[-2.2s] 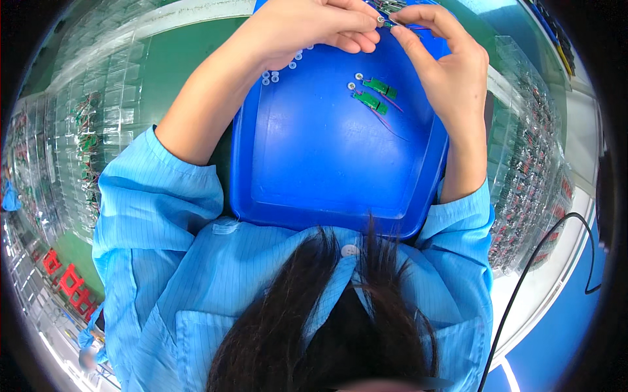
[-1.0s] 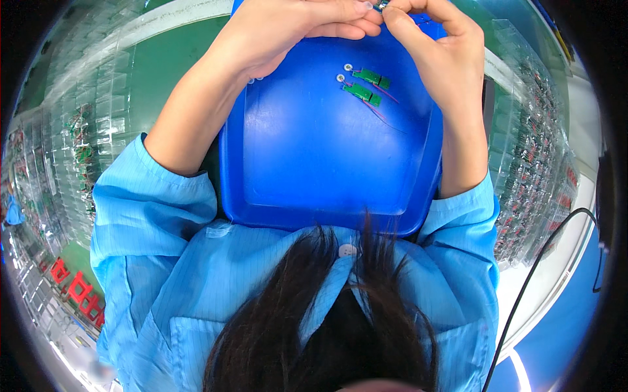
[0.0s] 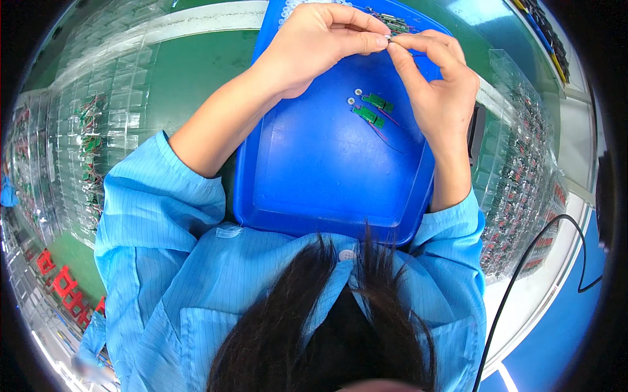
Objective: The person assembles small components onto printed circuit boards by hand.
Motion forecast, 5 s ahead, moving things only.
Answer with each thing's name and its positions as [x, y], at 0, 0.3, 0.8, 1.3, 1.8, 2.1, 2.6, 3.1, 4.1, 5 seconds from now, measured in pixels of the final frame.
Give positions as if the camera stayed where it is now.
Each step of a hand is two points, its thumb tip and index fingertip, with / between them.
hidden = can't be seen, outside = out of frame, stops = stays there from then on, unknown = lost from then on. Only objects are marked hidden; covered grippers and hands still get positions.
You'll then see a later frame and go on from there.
green circuit board with wires: [416, 53] [410, 67] [398, 90] [387, 111] stops
green circuit board with wires: hidden hidden hidden [396, 43] [403, 40] [404, 52] [415, 67] [418, 52] [413, 73] [415, 83]
small translucent white cap: [387, 38] [389, 40] [380, 72] [369, 105] stops
small translucent white cap: hidden hidden hidden hidden hidden hidden hidden [390, 42] [393, 46] [377, 75]
left hand: [376, 44]/[383, 39] [384, 45]/[388, 42] [377, 98]/[374, 98] [342, 18]/[340, 18] [369, 37]/[369, 48] [374, 40]/[375, 48] [393, 59]/[396, 54] [377, 55]/[396, 41] [380, 50]/[386, 42] [380, 81]/[380, 77]
right hand: [391, 50]/[394, 39] [393, 47]/[393, 36] [385, 98]/[389, 90] [402, 42]/[405, 33] [404, 40]/[410, 35] [397, 47]/[398, 33] [400, 46]/[402, 46] [394, 51]/[400, 54] [398, 54]/[399, 47] [390, 85]/[393, 80]

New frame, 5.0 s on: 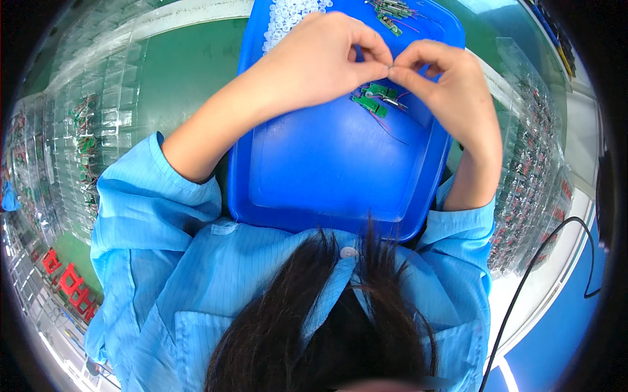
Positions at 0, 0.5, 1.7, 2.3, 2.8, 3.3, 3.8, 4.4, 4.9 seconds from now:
green circuit board with wires: [420, 71] [392, 88] stops
green circuit board with wires: hidden [395, 22] [396, 29] [405, 71] [422, 48] [430, 52] [427, 53] [431, 55] [427, 49]
small translucent white cap: [379, 63] [371, 80] stops
left hand: [382, 68]/[382, 64] [337, 4]/[335, 3] [363, 18]/[368, 30] [366, 41]/[367, 44] [383, 46]/[382, 45] [375, 30]/[385, 24] [383, 32]/[386, 22] [377, 34]/[383, 24] [378, 34]/[386, 29]
right hand: [393, 73]/[396, 67] [395, 26]/[404, 25] [392, 41]/[394, 2] [393, 46]/[383, 43] [404, 30]/[405, 26] [394, 36]/[397, 43] [396, 36]/[400, 31] [395, 36]/[400, 25] [395, 32]/[396, 21]

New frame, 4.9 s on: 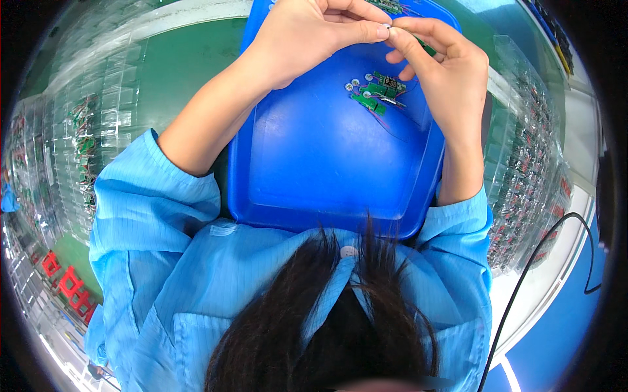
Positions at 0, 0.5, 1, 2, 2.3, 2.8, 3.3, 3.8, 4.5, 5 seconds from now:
green circuit board with wires: [424, 46] [393, 65] stops
green circuit board with wires: hidden hidden hidden [395, 22] [390, 22] [399, 25] [406, 40] [421, 44] [423, 37] [423, 50]
small translucent white cap: [386, 27] [372, 54] stops
left hand: [376, 33]/[384, 28] [327, 11]/outside [324, 13]/[318, 7] [366, 20]/[369, 15] [362, 12]/[363, 25] [358, 8]/[363, 23] [369, 24]/[366, 24] [380, 35]/[377, 33] [375, 20]/[386, 17] [382, 27]/[392, 24]
right hand: [392, 30]/[393, 20] [383, 61]/[385, 57] [386, 56]/[386, 47] [406, 13]/[408, 1] [402, 14]/[400, 3] [391, 30]/[388, 11] [381, 35]/[376, 33] [389, 37]/[385, 39] [399, 28]/[403, 35] [400, 32]/[409, 37]

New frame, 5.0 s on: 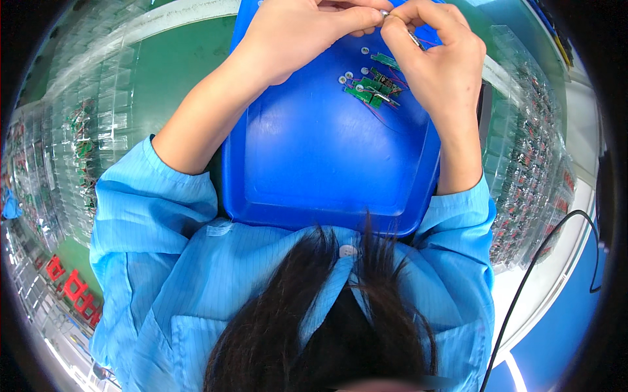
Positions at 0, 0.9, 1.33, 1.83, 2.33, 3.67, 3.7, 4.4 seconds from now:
green circuit board with wires: [415, 39] [416, 32] [393, 79] stops
green circuit board with wires: hidden hidden [394, 16] [394, 14] [399, 13] [408, 20] [408, 21] [413, 35]
small translucent white cap: [384, 14] [383, 12] [379, 64] [365, 72] stops
left hand: [374, 20]/[385, 16] [368, 19]/[377, 15] [375, 70]/[375, 61] outside outside [352, 11]/[358, 11] [348, 8]/[352, 13] [373, 24]/[375, 16]
right hand: [392, 24]/[402, 28] [385, 21]/[389, 12] [383, 69]/[395, 63] [383, 8]/[389, 1] [391, 12]/[395, 4] [388, 24]/[393, 24] [388, 22]/[394, 23] [387, 20]/[393, 13]

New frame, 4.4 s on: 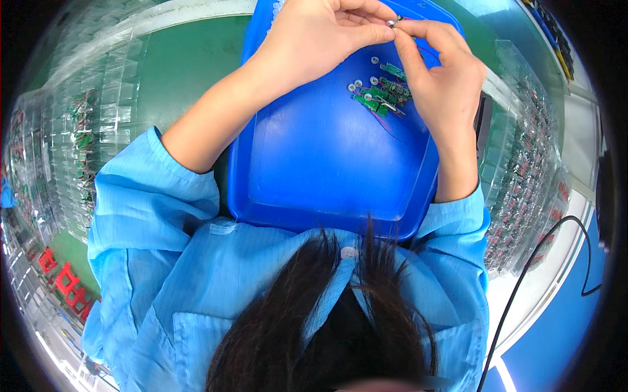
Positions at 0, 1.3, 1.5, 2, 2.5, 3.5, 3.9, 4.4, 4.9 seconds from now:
green circuit board with wires: [422, 47] [400, 95] stops
green circuit board with wires: hidden [393, 20] [401, 24] [404, 33] [416, 42] [425, 44] [426, 51] [429, 44] [432, 67]
small translucent white cap: [391, 24] [374, 84] [374, 84] [374, 84] [374, 84] [374, 84] [374, 84] [374, 84] hidden
small translucent white cap: hidden hidden hidden hidden hidden [384, 24] [394, 19] [395, 22] [396, 53]
left hand: [384, 33]/[386, 26] outside outside [372, 25]/[374, 31] [376, 26]/[376, 26] [377, 28]/[385, 30] [382, 25]/[386, 22] [388, 38]/[399, 29] [389, 50]/[393, 55]
right hand: [397, 31]/[403, 24] [403, 23]/[403, 13] [395, 21]/[395, 10] [392, 31]/[396, 21] [390, 35]/[390, 31] [399, 32]/[402, 30] [402, 31]/[405, 25] [401, 29]/[407, 20] [403, 51]/[408, 51]

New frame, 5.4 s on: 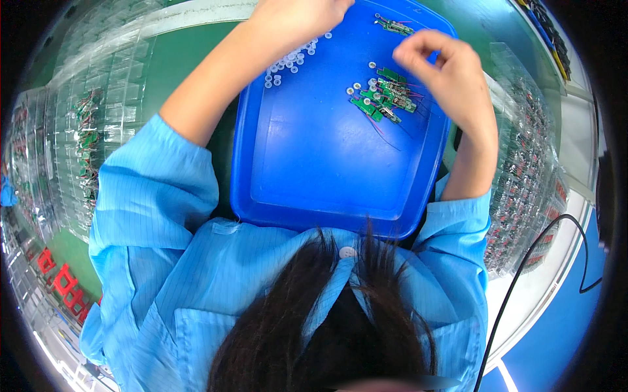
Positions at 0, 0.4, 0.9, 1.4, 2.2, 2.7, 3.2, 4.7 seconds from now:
green circuit board with wires: [394, 26] [394, 22] [407, 31] [399, 41] [424, 52] [427, 43] [424, 46] [427, 56]
left hand: outside outside [369, 10]/[367, 19] [371, 28]/[371, 39] [375, 37]/[383, 32] [371, 35]/[375, 30] [374, 37]/[381, 38] [376, 34]/[386, 28]
right hand: [396, 59]/[400, 54] [392, 25]/[392, 17] [399, 30]/[401, 29] [390, 37]/[390, 14] [405, 41]/[412, 43] [404, 39]/[408, 44] [397, 39]/[399, 46] [402, 41]/[412, 43]

